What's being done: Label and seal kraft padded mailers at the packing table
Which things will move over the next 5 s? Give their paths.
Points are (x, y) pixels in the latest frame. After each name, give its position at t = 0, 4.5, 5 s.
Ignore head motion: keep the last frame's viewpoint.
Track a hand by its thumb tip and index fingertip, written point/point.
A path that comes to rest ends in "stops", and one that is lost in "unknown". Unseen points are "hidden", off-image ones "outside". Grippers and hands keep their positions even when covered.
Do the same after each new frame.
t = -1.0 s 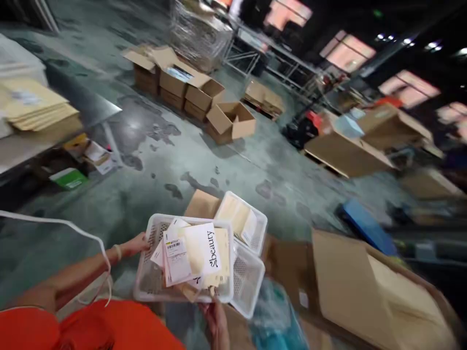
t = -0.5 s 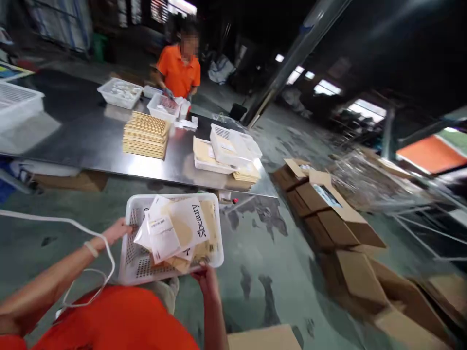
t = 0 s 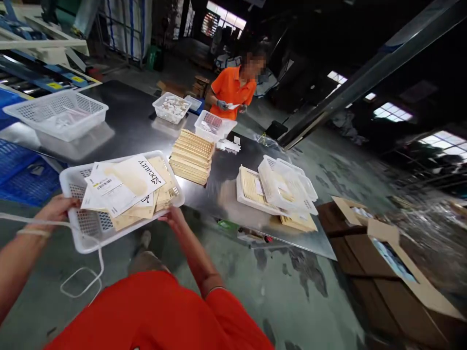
white plastic basket with beauty-printed packets: (123, 198) (116, 120) (116, 120)
small stack of kraft padded mailers: hidden (129, 155) (140, 154)
strip of white shipping labels: (104, 190) (129, 112) (132, 114)
left hand: (84, 202)/(84, 198) (118, 161)/(118, 159) (122, 156)/(123, 156)
right hand: (164, 208)/(162, 205) (149, 171)/(155, 164) (139, 125)/(140, 123)

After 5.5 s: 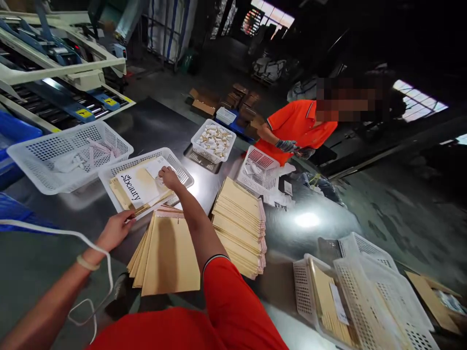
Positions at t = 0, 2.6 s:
strip of white shipping labels: (157, 172) (66, 287)
right hand: (165, 176)/(161, 177) (124, 247)/(121, 247)

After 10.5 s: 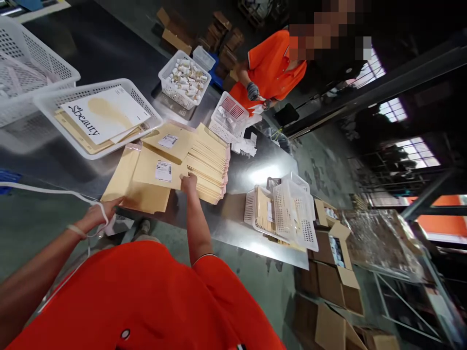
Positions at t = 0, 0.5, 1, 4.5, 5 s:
small stack of kraft padded mailers: hidden (133, 191) (133, 191) hidden (62, 159)
strip of white shipping labels: hidden (100, 218) (79, 213) hidden hidden
kraft padded mailer with label: (161, 170) (159, 161) (142, 150) stops
right hand: (180, 176)/(181, 175) (159, 167)/(160, 161) (85, 191)/(86, 196) unknown

